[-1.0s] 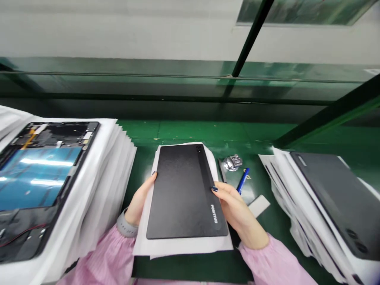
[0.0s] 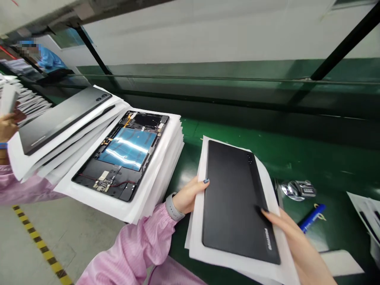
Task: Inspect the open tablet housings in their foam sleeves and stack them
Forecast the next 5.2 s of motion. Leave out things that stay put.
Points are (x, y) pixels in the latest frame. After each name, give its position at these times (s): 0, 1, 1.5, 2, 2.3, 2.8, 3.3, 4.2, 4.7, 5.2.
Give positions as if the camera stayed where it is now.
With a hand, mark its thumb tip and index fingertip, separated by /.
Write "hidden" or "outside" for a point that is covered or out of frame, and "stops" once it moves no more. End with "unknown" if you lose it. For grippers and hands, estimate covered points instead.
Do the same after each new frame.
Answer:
black tablet housing: (236, 199) (288, 213) (259, 219) (240, 219) (231, 221) (230, 221) (229, 223) (223, 198) (234, 187) (241, 194)
white foam sleeve: (235, 261) (294, 178) (261, 204) (285, 194) (275, 197) (270, 192) (266, 187) (217, 252) (220, 233) (209, 203)
left hand: (211, 180)/(218, 181) (225, 225)/(236, 206) (217, 224)/(225, 205) (215, 209)/(228, 191) (210, 208)/(223, 190) (211, 206)/(222, 194) (213, 204)/(222, 197) (200, 171)/(210, 176) (210, 178)/(222, 179) (201, 170)/(222, 176)

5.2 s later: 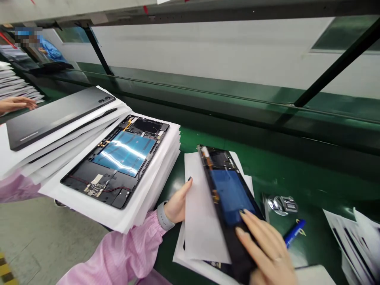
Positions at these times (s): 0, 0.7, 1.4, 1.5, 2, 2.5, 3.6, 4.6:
black tablet housing: (232, 206) (215, 196) (219, 201) (220, 203) (220, 205) (226, 221) (235, 222) (235, 222)
white foam sleeve: (201, 214) (187, 224) (218, 264) (218, 268) (217, 269) (267, 215) (282, 217) (279, 214)
left hand: (195, 180)/(215, 187) (199, 187)/(206, 190) (197, 183)/(208, 188) (196, 181)/(210, 185) (197, 180)/(211, 182) (202, 189)/(213, 199) (204, 213)/(204, 204) (200, 212)/(204, 205)
right hand: (245, 244)/(230, 229) (227, 239)/(219, 235) (263, 224)/(254, 222) (260, 221)/(251, 221) (257, 220)/(252, 202) (249, 223)/(245, 219) (260, 225)/(258, 228) (259, 225)/(255, 226)

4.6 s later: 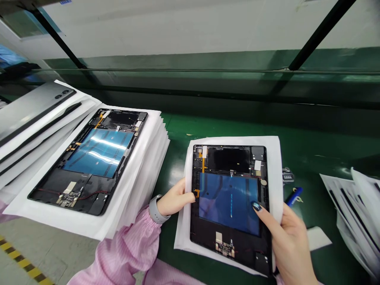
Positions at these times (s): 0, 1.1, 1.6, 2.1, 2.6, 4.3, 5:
black tablet housing: (230, 204) (236, 203) (235, 204) (234, 204) (236, 205) (230, 214) (224, 217)
left hand: (194, 200)/(198, 193) (199, 191)/(208, 190) (199, 191)/(206, 192) (200, 189)/(205, 194) (181, 168)/(180, 170) (186, 182)/(198, 176) (188, 182)/(198, 169)
right hand: (255, 204)/(252, 204) (259, 197)/(257, 198) (258, 198)/(256, 196) (256, 198)/(256, 203) (259, 198)/(259, 202) (256, 215)/(253, 208) (252, 212)/(244, 205)

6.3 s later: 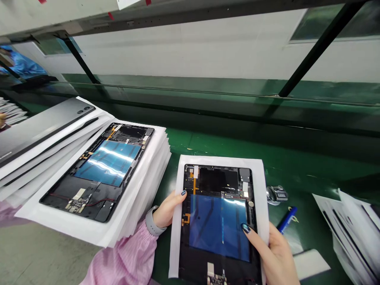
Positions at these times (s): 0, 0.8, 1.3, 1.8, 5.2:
black tablet housing: (218, 226) (218, 224) (216, 219) (215, 219) (212, 181)
white foam sleeve: (260, 202) (257, 204) (244, 202) (240, 199) (195, 179)
white foam sleeve: (370, 229) (370, 229) (370, 229) (370, 229) outside
left hand: (187, 191)/(199, 183) (190, 186)/(198, 186) (192, 182)/(190, 170) (186, 183)/(188, 164) unknown
right hand: (243, 222)/(239, 220) (248, 218)/(242, 209) (240, 212)/(239, 205) (240, 213)/(241, 206) outside

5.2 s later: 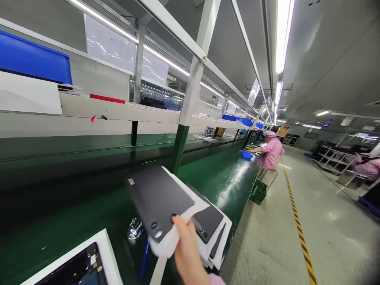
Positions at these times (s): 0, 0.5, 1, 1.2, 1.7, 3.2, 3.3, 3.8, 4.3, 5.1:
black tablet housing: (158, 199) (117, 240) outside outside outside outside outside outside outside outside
white foam sleeve: (166, 245) (140, 284) outside outside outside outside outside outside outside (111, 230)

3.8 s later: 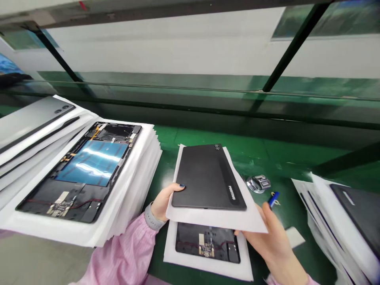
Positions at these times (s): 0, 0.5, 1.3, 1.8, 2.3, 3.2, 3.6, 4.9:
black tablet housing: (207, 177) (212, 189) (215, 189) (221, 219) (202, 201) (211, 227) (203, 217) hidden
white foam sleeve: (214, 219) (225, 235) (252, 173) (228, 209) (244, 192) (253, 195) (251, 227) (197, 197)
left hand: (185, 188)/(191, 190) (190, 192)/(199, 196) (177, 228)/(202, 205) (196, 214)/(205, 212) (182, 193)/(189, 177) (191, 221)/(203, 205) (188, 195)/(192, 191) (181, 179)/(199, 179)
right hand: (260, 197)/(231, 199) (242, 202)/(231, 189) (232, 211)/(227, 195) unknown

